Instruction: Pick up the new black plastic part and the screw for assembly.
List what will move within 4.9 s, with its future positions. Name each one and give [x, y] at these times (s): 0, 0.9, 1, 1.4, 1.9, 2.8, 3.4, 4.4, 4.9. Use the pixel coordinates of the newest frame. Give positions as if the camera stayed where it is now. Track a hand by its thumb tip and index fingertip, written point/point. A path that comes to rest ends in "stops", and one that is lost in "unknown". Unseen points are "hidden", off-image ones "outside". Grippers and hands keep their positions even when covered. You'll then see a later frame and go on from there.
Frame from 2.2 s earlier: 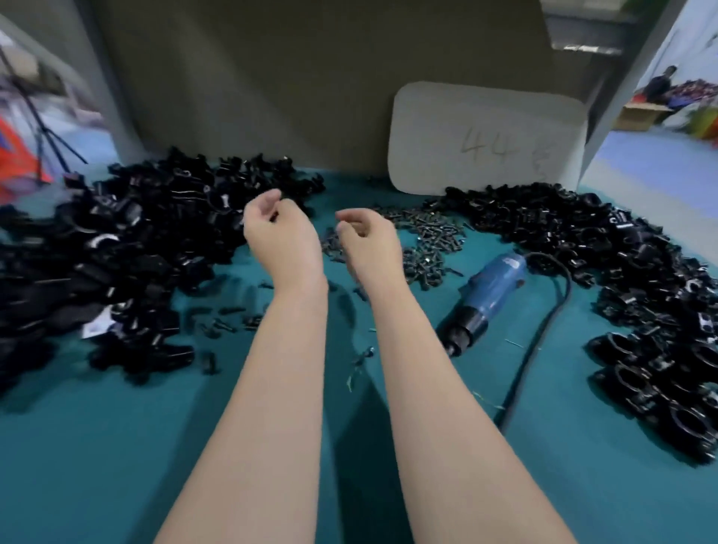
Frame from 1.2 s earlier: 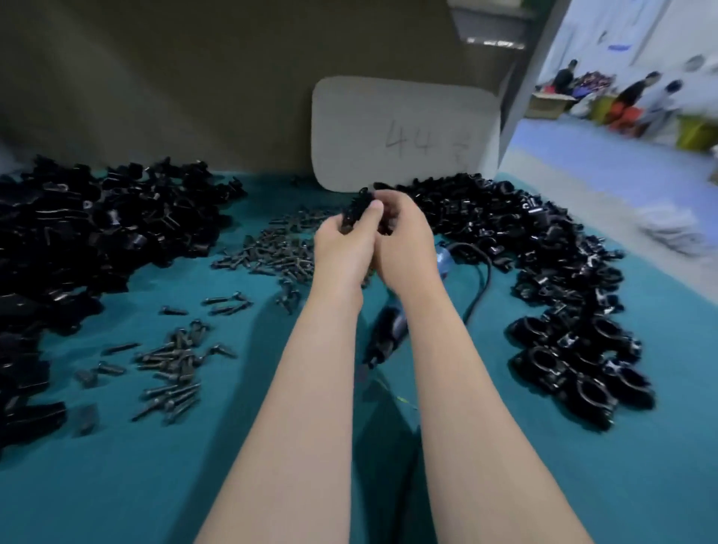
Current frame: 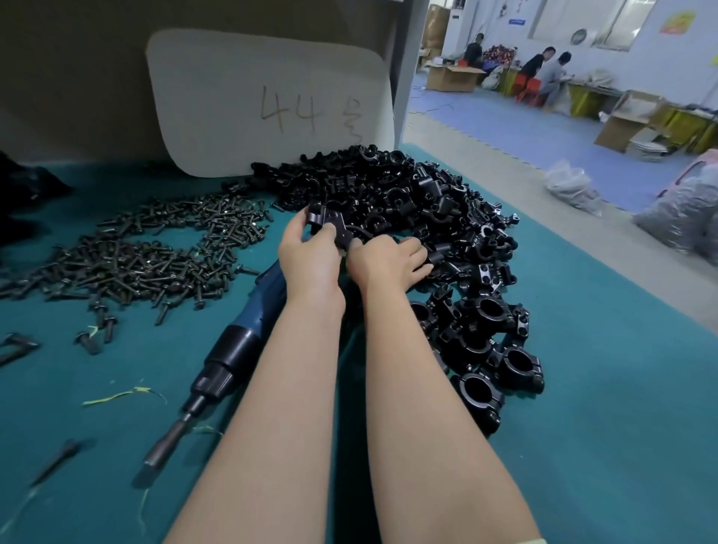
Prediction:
black clamp bracket with tab: [329, 224] [305, 221] [336, 224] [331, 225] [307, 230] [30, 346] [8, 351] [33, 340] [26, 320]
black half-ring clamp cap: hidden hidden hidden hidden [397, 219] [95, 305] [83, 318] [56, 318] [87, 305]
left hand: [330, 229]/[311, 205] [332, 199]/[323, 218] [332, 207]/[337, 219] [321, 207]/[331, 221] [296, 202]/[311, 213] [44, 327]/[57, 325] [18, 328]/[8, 331] [25, 321]/outside [12, 331]/[26, 296]
right hand: [362, 240]/[378, 251] [365, 243]/[377, 256] [368, 244]/[381, 254] [358, 239]/[379, 249] [387, 209]/[409, 201] [80, 317]/[90, 287] [72, 327]/[60, 299] [48, 318]/[25, 306] [88, 306]/[88, 266]

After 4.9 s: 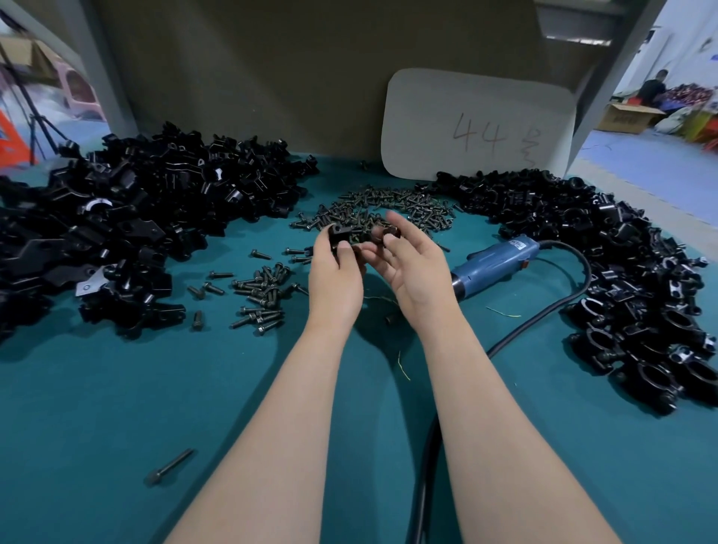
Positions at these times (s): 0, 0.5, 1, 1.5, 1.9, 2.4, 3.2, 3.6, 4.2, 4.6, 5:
black clamp bracket with tab: [340, 237] [354, 247] [354, 245] [346, 245] [311, 234] [319, 236] [344, 259] [341, 256] [327, 249] [306, 240] [318, 243]
black half-ring clamp cap: [378, 234] [367, 236] [363, 239] [358, 237] [323, 243] [328, 229] [354, 253] [350, 249] [333, 244] [321, 247] [332, 247]
dark metal screw: hidden hidden hidden hidden hidden [363, 255] [360, 238] [352, 234] [345, 231] [299, 223] [310, 229]
left hand: [339, 239]/[338, 224] [371, 248]/[361, 231] [366, 250]/[357, 229] [360, 238]/[350, 232] [323, 227]/[320, 229] [336, 232]/[338, 230] [365, 244]/[349, 266] [360, 242]/[342, 259] [345, 231]/[340, 247] [320, 231]/[314, 235] [328, 230]/[329, 234]
right hand: [382, 234]/[384, 211] [372, 231]/[368, 214] [368, 235]/[363, 223] [383, 228]/[374, 221] [370, 254]/[356, 231] [370, 265]/[367, 255] [368, 234]/[362, 232] [359, 231]/[350, 223] [357, 192]/[357, 230] [345, 262]/[342, 255] [361, 240]/[359, 240]

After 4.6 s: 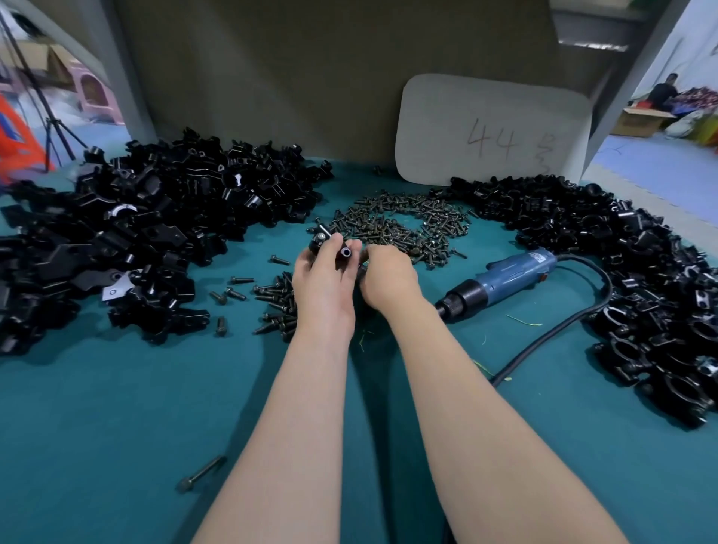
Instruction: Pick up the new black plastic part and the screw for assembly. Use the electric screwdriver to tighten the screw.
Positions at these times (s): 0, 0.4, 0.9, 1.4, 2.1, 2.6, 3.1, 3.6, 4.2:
blue electric screwdriver: [494, 284] [494, 284] [494, 284] [494, 284] [494, 284] [494, 284] [492, 284] [509, 255] [504, 269]
black clamp bracket with tab: [329, 247] [340, 249] [337, 251] [334, 251] [337, 253] [332, 255] [348, 256] [340, 259] [348, 270]
black half-ring clamp cap: [343, 254] [353, 253] [357, 257] [347, 245] [348, 248] [342, 250] [361, 257] [352, 255] [363, 268]
dark metal screw: [322, 230] [332, 236] [341, 232] hidden hidden hidden [341, 238] [361, 245] [372, 263]
left hand: [342, 238]/[336, 241] [350, 237]/[350, 240] [354, 241]/[351, 241] [355, 237]/[344, 233] [356, 236]/[348, 238] [350, 240]/[344, 245] [358, 240]/[357, 246] [355, 246]/[342, 247] [366, 265]/[350, 274]
right hand: [364, 268]/[360, 260] [381, 246]/[379, 247] [369, 254]/[371, 249] [361, 247]/[367, 253] [369, 232]/[376, 273] [363, 253]/[367, 266] [464, 258]/[523, 250] [488, 248]/[498, 248] [546, 239]/[517, 244]

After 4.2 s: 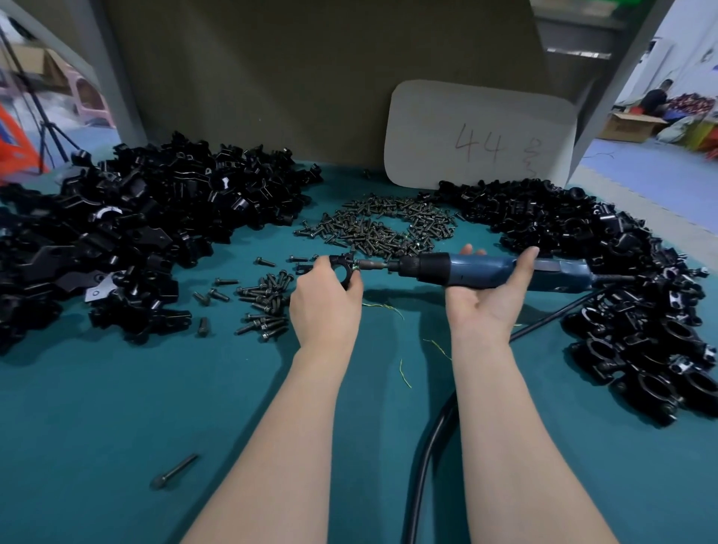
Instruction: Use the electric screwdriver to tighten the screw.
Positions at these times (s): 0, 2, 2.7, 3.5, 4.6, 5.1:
blue electric screwdriver: [482, 270] [479, 269] [485, 263] [481, 255] [467, 257] [466, 258]
black clamp bracket with tab: [332, 271] [335, 272] [338, 275] [308, 253] [301, 260] [300, 261]
black half-ring clamp cap: [347, 269] [348, 269] [351, 276] [318, 247] [327, 255] [328, 255]
dark metal screw: [356, 265] [351, 262] [346, 265] [313, 237] [326, 244] [327, 244]
dark metal screw: hidden hidden hidden [335, 255] [345, 265] [346, 266]
left hand: [350, 266]/[334, 276] [349, 267]/[331, 273] [355, 270]/[333, 275] [325, 247]/[326, 248] [329, 250]/[310, 246] [333, 249]/[314, 245]
right hand: [524, 241]/[497, 246] [513, 247]/[489, 244] [526, 236]/[494, 239] [541, 238]/[493, 225] [509, 243]/[474, 238] [501, 244]/[475, 239]

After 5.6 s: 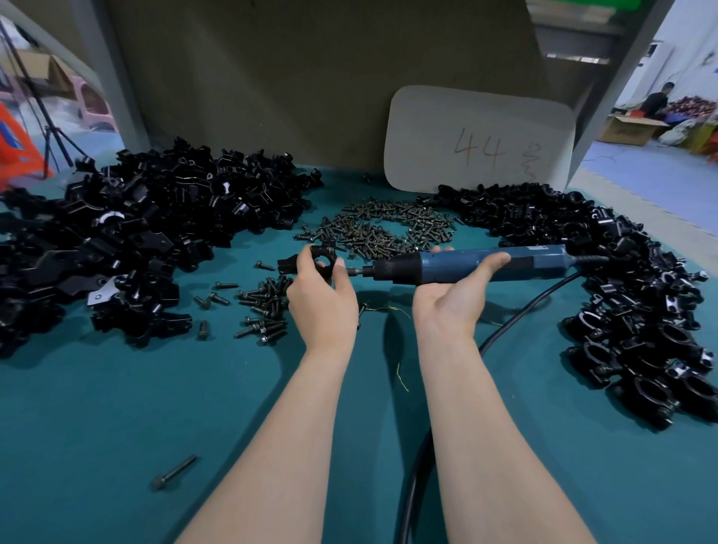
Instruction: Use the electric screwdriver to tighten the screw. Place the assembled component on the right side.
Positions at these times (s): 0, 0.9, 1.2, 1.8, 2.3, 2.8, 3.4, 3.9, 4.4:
blue electric screwdriver: [462, 266] [493, 256] [471, 282] [465, 290] stops
black clamp bracket with tab: [301, 264] [319, 263] [354, 258] [546, 285] hidden hidden hidden hidden hidden
black half-ring clamp cap: [329, 259] [333, 258] [366, 254] [558, 277] hidden hidden hidden hidden hidden
black half-ring clamp cap: hidden hidden hidden hidden hidden hidden hidden [475, 207] [337, 250]
left hand: [335, 253]/[311, 242] [337, 255]/[313, 250] [367, 258]/[357, 231] [531, 292]/[556, 260] [524, 252]/[549, 250] [530, 225]/[531, 220] [525, 232]/[527, 227] [479, 191]/[465, 197] [334, 248]/[325, 240]
right hand: [504, 248]/[468, 241] [501, 228]/[518, 243] [452, 275]/[479, 245] [570, 267]/[556, 261] [586, 260]/[575, 242] [531, 234]/[542, 241] [536, 260]/[538, 262] [475, 199]/[476, 199] [382, 276]/[381, 255]

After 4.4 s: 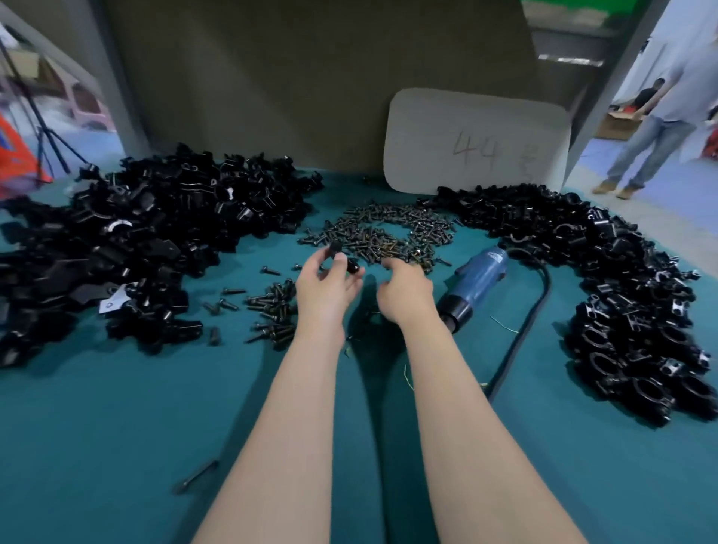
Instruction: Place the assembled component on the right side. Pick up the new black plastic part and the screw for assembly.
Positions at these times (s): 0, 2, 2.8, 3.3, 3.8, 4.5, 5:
black half-ring clamp cap: [342, 257] [326, 224] [372, 264] [379, 270] [354, 251] [372, 257] [374, 256]
black clamp bracket with tab: hidden hidden [374, 257] [381, 255] [409, 243] [385, 249] [385, 249]
left hand: [340, 255]/[330, 247] [245, 210]/[239, 205] [377, 273]/[371, 235] [379, 286]/[369, 226] [349, 253]/[348, 244] [383, 264]/[370, 233] [385, 260]/[372, 234]
right hand: [385, 281]/[383, 259] [336, 224]/[330, 217] [371, 246]/[371, 244] [371, 259]/[370, 236] [426, 225]/[414, 242] [385, 246]/[378, 249] [387, 246]/[374, 252]

